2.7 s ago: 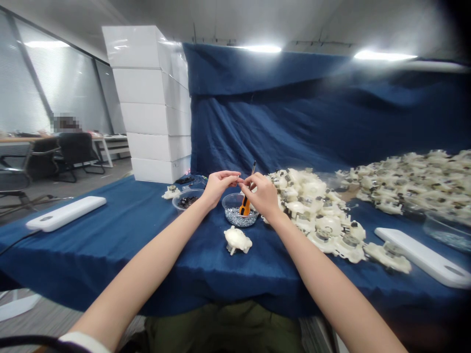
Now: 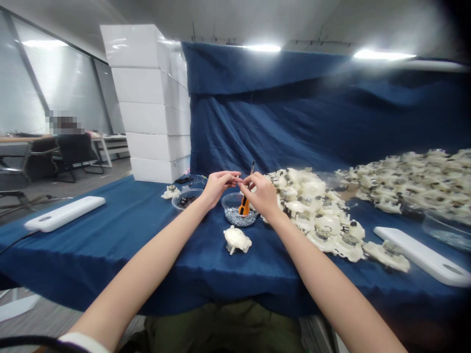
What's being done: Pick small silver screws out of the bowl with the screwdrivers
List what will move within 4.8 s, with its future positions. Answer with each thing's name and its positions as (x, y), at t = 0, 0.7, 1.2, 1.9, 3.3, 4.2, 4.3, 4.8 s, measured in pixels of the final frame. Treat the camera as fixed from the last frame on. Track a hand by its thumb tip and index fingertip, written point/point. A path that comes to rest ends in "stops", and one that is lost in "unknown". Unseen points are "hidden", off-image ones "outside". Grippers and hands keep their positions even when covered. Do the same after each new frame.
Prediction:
small black plastic part: hidden (235, 177) (235, 180) (240, 181) (239, 180) (243, 182) stops
left hand: (235, 178)/(240, 174) (235, 174)/(235, 178) (237, 174)/(233, 182) (243, 178)/(239, 181) (240, 172)/(236, 185) (241, 178)/(238, 187) (242, 179)/(239, 188) (244, 183)/(242, 186)
right hand: (241, 184)/(243, 187) (243, 183)/(243, 178) (238, 185)/(237, 178) (241, 182)/(243, 184) (238, 184)/(238, 182) (242, 178)/(245, 190) (243, 176)/(245, 189) (250, 171)/(255, 190)

